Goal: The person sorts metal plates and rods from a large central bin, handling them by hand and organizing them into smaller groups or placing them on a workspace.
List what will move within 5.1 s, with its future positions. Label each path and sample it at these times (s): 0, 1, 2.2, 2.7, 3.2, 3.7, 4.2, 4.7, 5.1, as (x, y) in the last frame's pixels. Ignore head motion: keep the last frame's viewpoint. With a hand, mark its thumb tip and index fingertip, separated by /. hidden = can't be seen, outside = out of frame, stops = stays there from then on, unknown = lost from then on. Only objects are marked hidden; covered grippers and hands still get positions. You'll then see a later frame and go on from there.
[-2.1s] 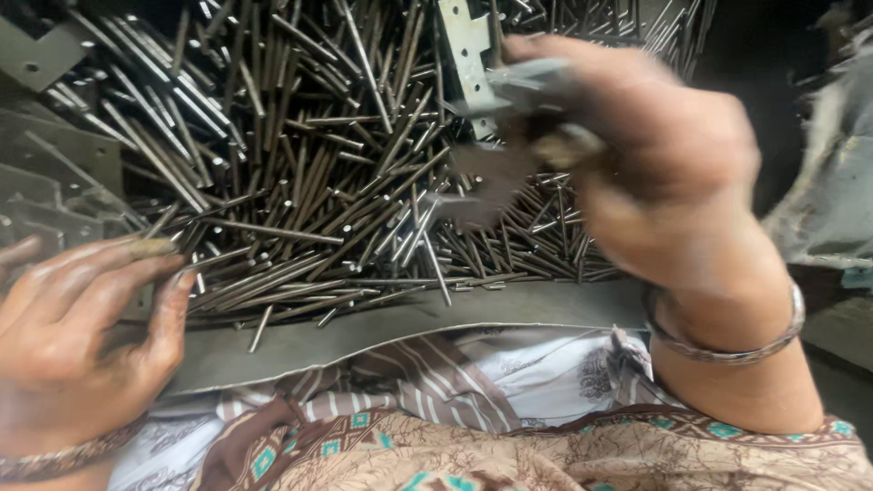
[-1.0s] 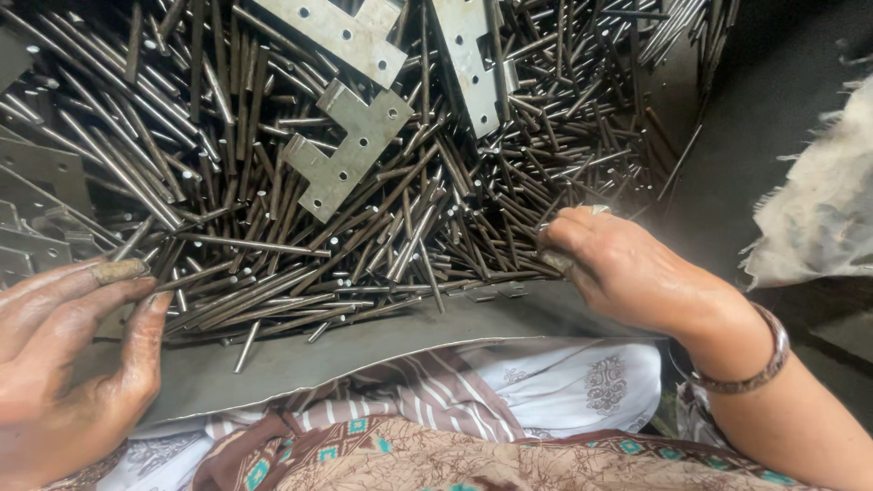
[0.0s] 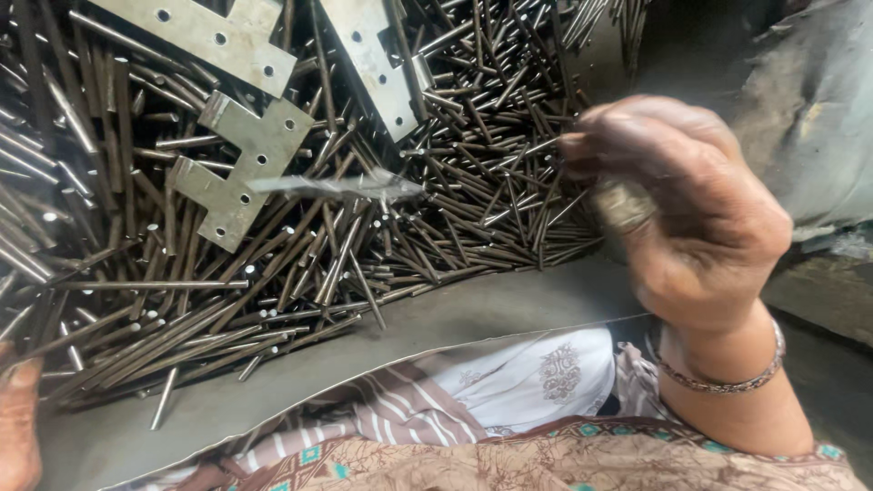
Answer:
notched steel hinge plate: (243, 166) (300, 180) (92, 343) outside outside outside outside outside (130, 482)
left hand: (36, 386)/(27, 374) (148, 268)/(115, 240) outside unknown
right hand: (597, 197)/(601, 146) (348, 216)/(353, 124) (263, 237)/(235, 196) (225, 239)/(165, 201) (170, 448)/(24, 477) outside (646, 53)/outside (256, 157)/(164, 117) (341, 256)/(301, 233)

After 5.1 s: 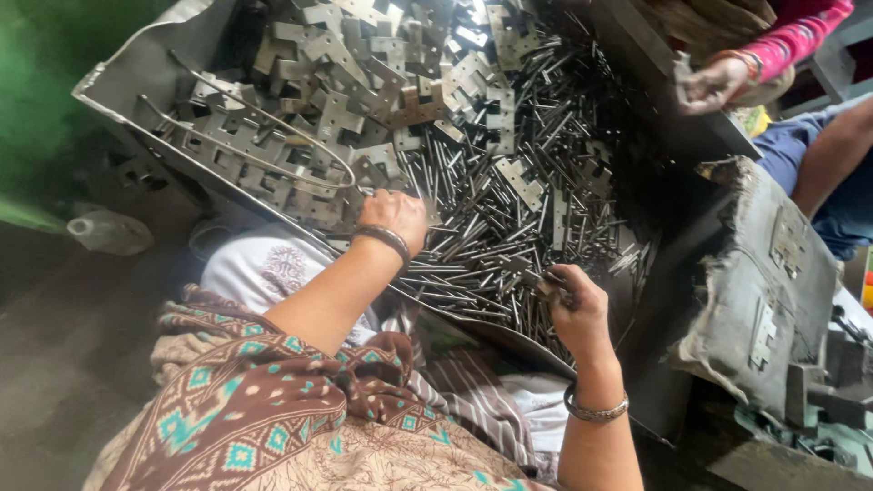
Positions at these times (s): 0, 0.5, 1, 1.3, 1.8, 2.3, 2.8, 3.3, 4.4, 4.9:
notched steel hinge plate: (535, 278) (582, 277) (460, 268) (583, 304) outside (829, 408) (829, 408) hidden hidden hidden
notched steel hinge plate: (559, 218) (559, 218) (559, 218) (559, 218) (559, 218) (559, 218) (578, 230) (601, 279) (583, 329) (577, 333)
shiny notched hinge plate: (416, 211) (379, 184) (450, 261) (575, 296) outside (829, 408) (829, 408) hidden hidden hidden
notched steel hinge plate: hidden hidden hidden hidden (370, 178) (370, 178) (374, 171) (380, 171) (457, 205) (461, 278)
left hand: (410, 220)/(405, 216) (381, 153)/(391, 157) (442, 217)/(473, 232) (442, 263)/(418, 244) (416, 252)/(381, 225) (405, 256)/(397, 227) (393, 238)/(399, 225) (411, 238)/(412, 220) (469, 202)/(501, 191) (469, 242)/(491, 234)
right hand: (550, 286)/(550, 268) (588, 276)/(588, 261) (469, 299)/(473, 247) (586, 315)/(577, 280) (856, 418)/outside (745, 315)/(757, 291) (564, 250)/(581, 223) (607, 295)/(604, 272) (585, 347)/(579, 317) (574, 334)/(575, 328)

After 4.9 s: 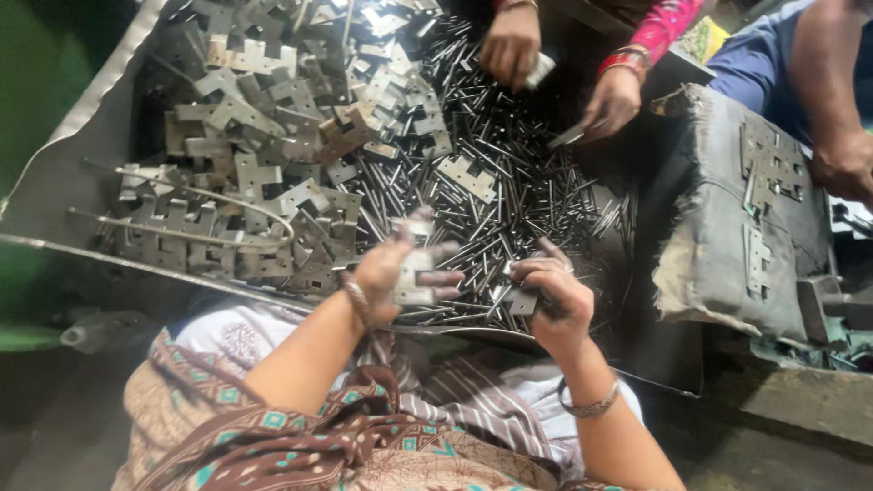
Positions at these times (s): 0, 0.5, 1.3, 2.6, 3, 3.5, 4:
notched steel hinge plate: (522, 291) (437, 277) (442, 291) outside (830, 300) (768, 281) (768, 281)
notched steel hinge plate: (467, 177) (467, 177) (467, 177) (467, 177) (467, 177) (465, 187) (482, 188)
notched steel hinge plate: (413, 266) (429, 276) (415, 245) outside (830, 297) (768, 281) (768, 281)
shiny notched hinge plate: hidden hidden hidden (402, 277) (402, 277) (402, 245) (378, 265)
left hand: (407, 230)/(429, 216) (408, 230)/(455, 244) (443, 253)/(446, 225) (386, 253)/(354, 248) (393, 201)/(394, 225) (388, 248)/(392, 231) (397, 256)/(394, 253)
right hand: (528, 291)/(523, 285) (462, 281)/(444, 250) (453, 300)/(460, 269) (841, 297)/outside (825, 291)/(822, 295) (483, 198)/(495, 174) (476, 197)/(479, 175)

